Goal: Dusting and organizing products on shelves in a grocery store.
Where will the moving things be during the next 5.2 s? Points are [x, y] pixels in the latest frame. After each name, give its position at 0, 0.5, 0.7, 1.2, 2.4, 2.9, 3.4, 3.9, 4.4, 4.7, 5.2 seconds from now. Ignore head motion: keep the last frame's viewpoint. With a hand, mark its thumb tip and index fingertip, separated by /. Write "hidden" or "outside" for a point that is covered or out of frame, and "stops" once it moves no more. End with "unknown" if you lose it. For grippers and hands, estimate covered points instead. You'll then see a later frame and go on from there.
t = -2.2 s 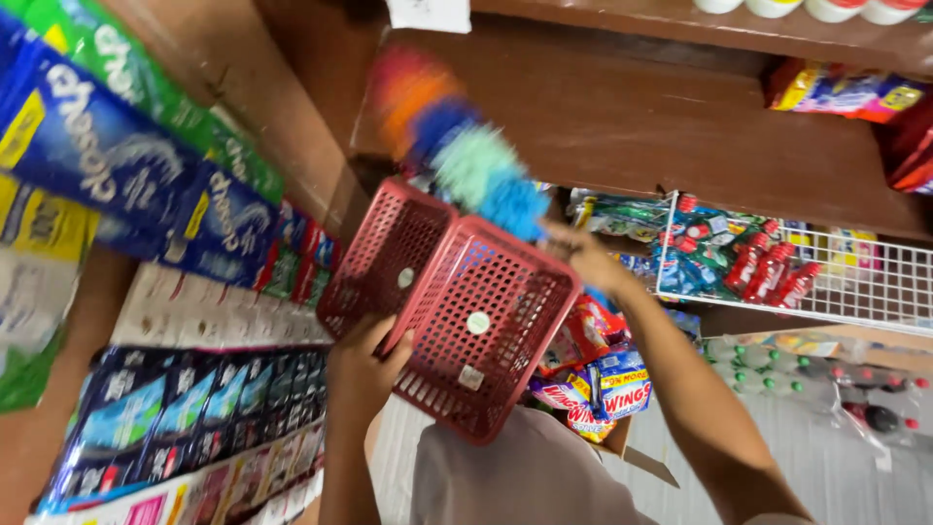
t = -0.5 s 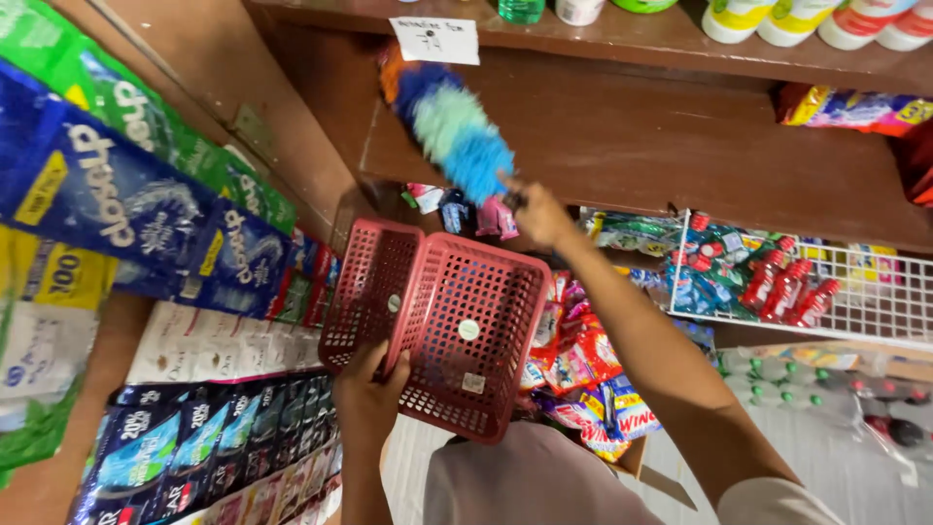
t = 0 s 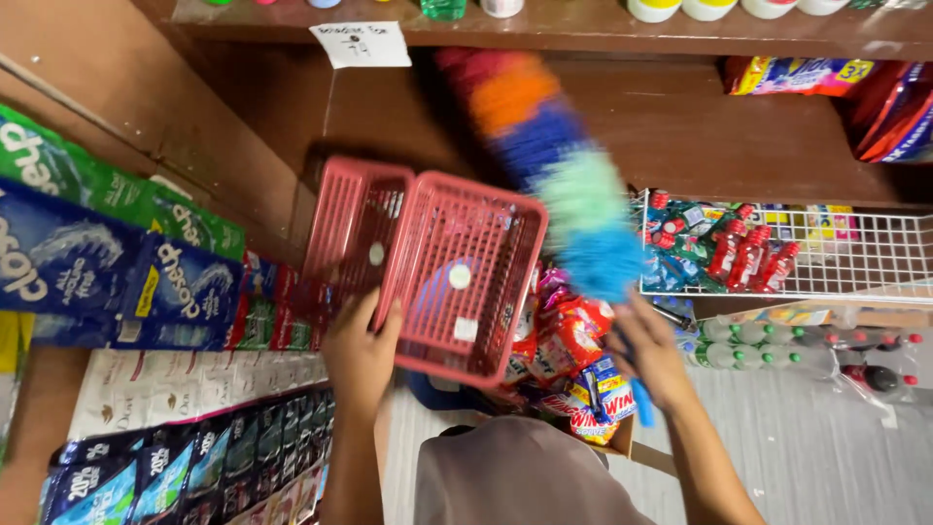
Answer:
multicolored fluffy duster: [551, 163] [640, 199] [636, 222] [594, 252] [581, 280] [566, 261] [606, 257] [548, 307] [598, 247] [590, 263] [634, 333]
red perforated plastic basket: [461, 277] [485, 127] [487, 122] [476, 135] [491, 193] [488, 203] [472, 194] [465, 178] [472, 192] [471, 198] [493, 155]
red perforated plastic basket: [351, 242] [391, 91] [389, 87] [402, 104] stops
left hand: [397, 301]/[385, 285] [435, 132]/[426, 118] [437, 128]/[421, 102] [462, 202]/[438, 202] [460, 261]/[408, 214] [456, 269]/[405, 216] [448, 278]/[395, 220] [441, 270]/[385, 215] [446, 272]/[391, 220] [451, 275]/[410, 220] [445, 270]/[418, 222]
right hand: [621, 311]/[613, 300] [652, 361]/[661, 344] [645, 372]/[656, 368] [632, 376]/[634, 362] [664, 388]/[654, 350] [640, 381]/[632, 339] [696, 381]/[684, 334] [671, 402]/[659, 360] [672, 377]/[659, 343] [665, 374]/[652, 348] [731, 418]/[723, 408]

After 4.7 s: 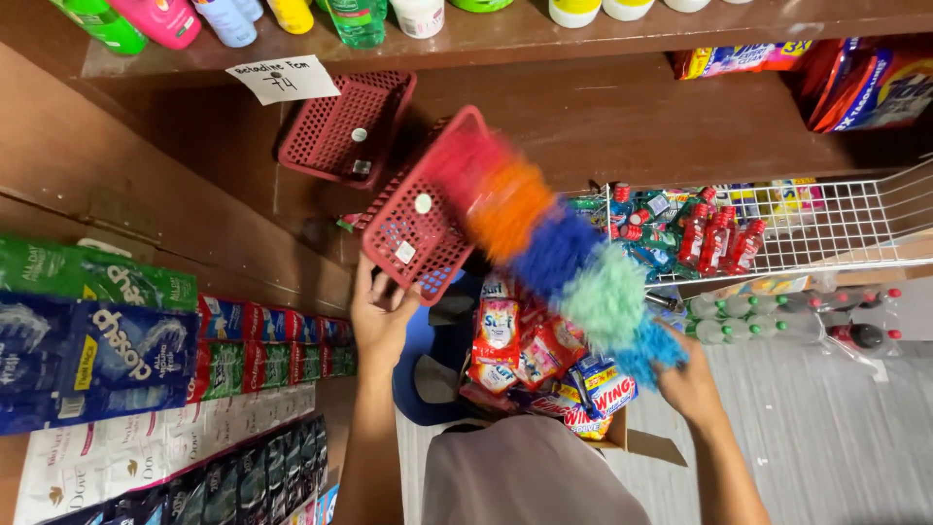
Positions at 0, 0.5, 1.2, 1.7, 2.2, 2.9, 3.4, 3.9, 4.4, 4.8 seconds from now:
multicolored fluffy duster: [561, 255] [615, 318] [639, 215] [578, 227] [500, 298] [639, 232] [546, 290] [567, 288] [559, 253] [508, 322]
red perforated plastic basket: [429, 209] [444, 162] [466, 214] [450, 207] [441, 193] [426, 211] [413, 214] [379, 213] [427, 236] [464, 208]
left hand: [420, 288]/[371, 238] [412, 283]/[378, 240] [420, 279]/[424, 241] [416, 263]/[425, 231] [371, 259]/[361, 243] [370, 265]/[376, 259] [337, 271]/[347, 244] [311, 271]/[325, 246] [361, 261]/[380, 246] [381, 263]/[380, 239]
right hand: [647, 357]/[632, 333] [718, 392]/[709, 382] [707, 323]/[696, 308] [667, 332]/[654, 301] [624, 374]/[609, 346] [707, 339]/[693, 323] [639, 361]/[628, 345] [654, 395]/[645, 370] [622, 370]/[611, 359] [607, 409]/[592, 391]

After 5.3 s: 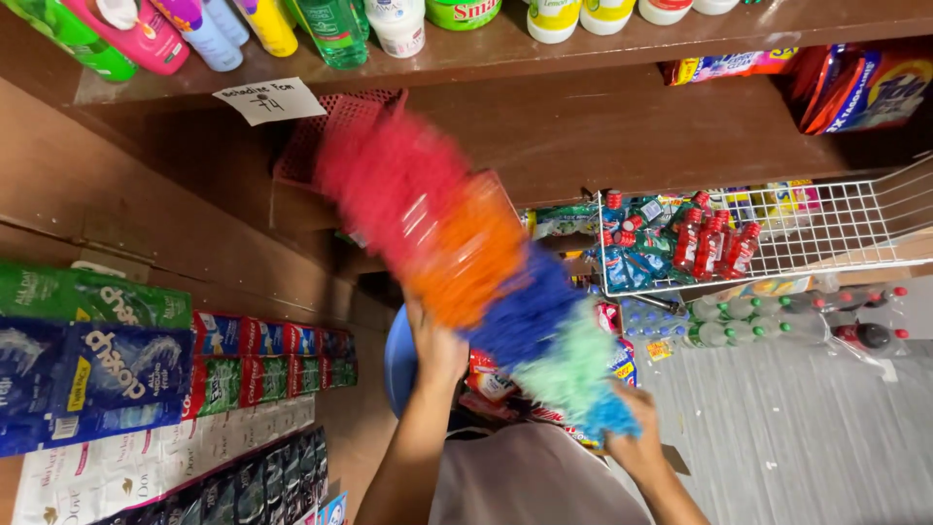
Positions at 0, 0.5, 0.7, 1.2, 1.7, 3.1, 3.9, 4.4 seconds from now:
multicolored fluffy duster: [518, 314] [581, 336] [567, 332] [534, 341] [567, 304] [499, 352] [619, 273] [557, 338]
red perforated plastic basket: [466, 233] [395, 245] [427, 238] [434, 233] [416, 252] [412, 174] [442, 226] [425, 222]
left hand: [436, 283]/[427, 259] [336, 277]/[358, 243] [348, 279]/[364, 248] [378, 282]/[370, 261] [404, 307]/[386, 291] [346, 274]/[369, 232] [442, 275]/[424, 248] [387, 268]/[401, 243]
right hand: [612, 410]/[598, 393] [641, 421]/[633, 413] [637, 402]/[633, 395] [610, 414]/[599, 402] [644, 385]/[635, 385] [580, 426]/[574, 404] [657, 381]/[646, 376] [640, 410]/[636, 407]

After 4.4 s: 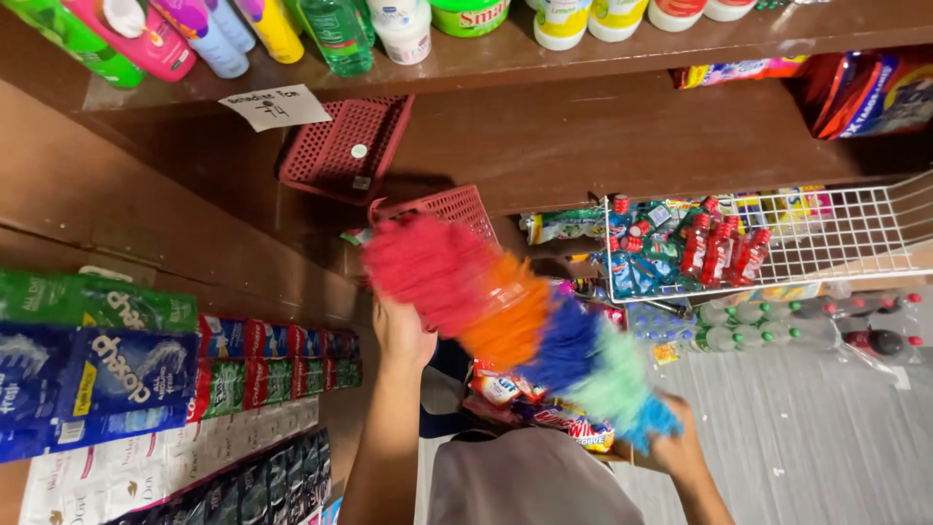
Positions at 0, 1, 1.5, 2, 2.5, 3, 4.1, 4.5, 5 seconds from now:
multicolored fluffy duster: [561, 346] [563, 269] [606, 277] [552, 320] [614, 267] [631, 267] [550, 290] [557, 364] [504, 269]
red perforated plastic basket: [434, 226] [454, 233] [437, 232] [424, 230] [482, 169] [485, 155] stops
red perforated plastic basket: [345, 147] [345, 147] [345, 147] [345, 147] [345, 147] [345, 147] [391, 364] [419, 383] [389, 381]
left hand: [395, 270]/[410, 246] [448, 290]/[433, 256] [396, 305]/[383, 263] [367, 284]/[374, 246] [493, 246]/[489, 226] [456, 222]/[461, 191] [368, 364]/[375, 359] [398, 402]/[398, 387] [348, 357]/[355, 352]
right hand: [643, 421]/[639, 418] [622, 385]/[615, 373] [647, 383]/[639, 373] [614, 419]/[604, 403] [640, 379]/[634, 381] [649, 385]/[646, 381] [635, 358]/[629, 348] [661, 393]/[647, 381] [602, 355]/[599, 342]

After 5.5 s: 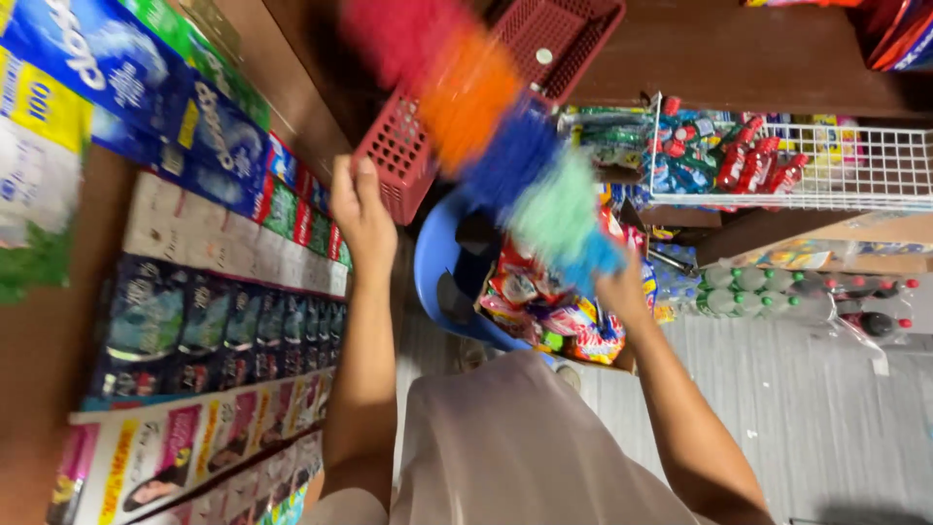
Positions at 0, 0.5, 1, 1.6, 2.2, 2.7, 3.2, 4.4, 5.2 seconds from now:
multicolored fluffy duster: [513, 163] [590, 152] [563, 173] [533, 205] [485, 235] [554, 193] [563, 201] [497, 237] [480, 231]
red perforated plastic basket: [401, 150] [400, 119] [397, 122] [379, 123] [372, 89] [377, 133] [378, 155] [418, 85] [393, 85]
left hand: [364, 159]/[375, 166] [329, 179]/[339, 166] [317, 179]/[325, 161] [350, 156]/[349, 161] [336, 151]/[339, 157] [285, 164]/[304, 151] [284, 164]/[311, 146] [320, 166]/[338, 150] [341, 149]/[359, 128]
right hand: [587, 264]/[585, 255] [626, 257]/[622, 244] [621, 264]/[614, 260] [612, 311]/[605, 261] [589, 322]/[580, 281] [613, 278]/[607, 268] [632, 280]/[628, 278] [583, 302]/[578, 296] [568, 303]/[561, 294]

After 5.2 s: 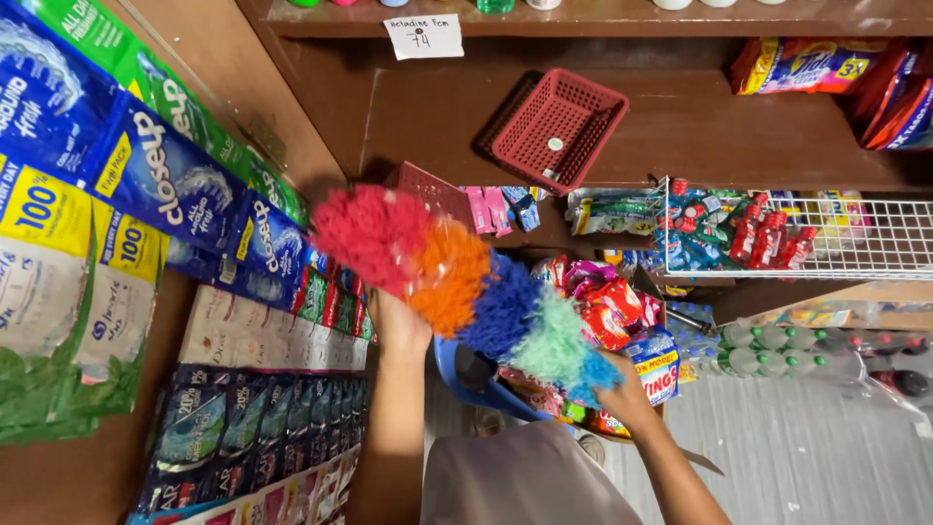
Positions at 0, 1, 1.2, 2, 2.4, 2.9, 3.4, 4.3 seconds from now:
multicolored fluffy duster: [503, 311] [534, 321] [551, 323] [599, 289] [550, 284] [597, 295] [583, 293] [595, 261]
red perforated plastic basket: [426, 204] [375, 225] [371, 238] [425, 231] [403, 234] [409, 238] [420, 228] [478, 269]
left hand: [375, 255]/[390, 232] [331, 260]/[353, 230] [343, 255]/[327, 230] [347, 244]/[361, 221] [360, 232]/[375, 209] [351, 229]/[363, 213] [336, 257]/[353, 228] [387, 282]/[393, 257]
right hand: [598, 382]/[590, 373] [604, 379]/[609, 357] [604, 377]/[609, 356] [627, 359]/[627, 347] [595, 333]/[601, 321] [642, 331]/[643, 320] [633, 365]/[631, 355] [634, 348]/[644, 335]

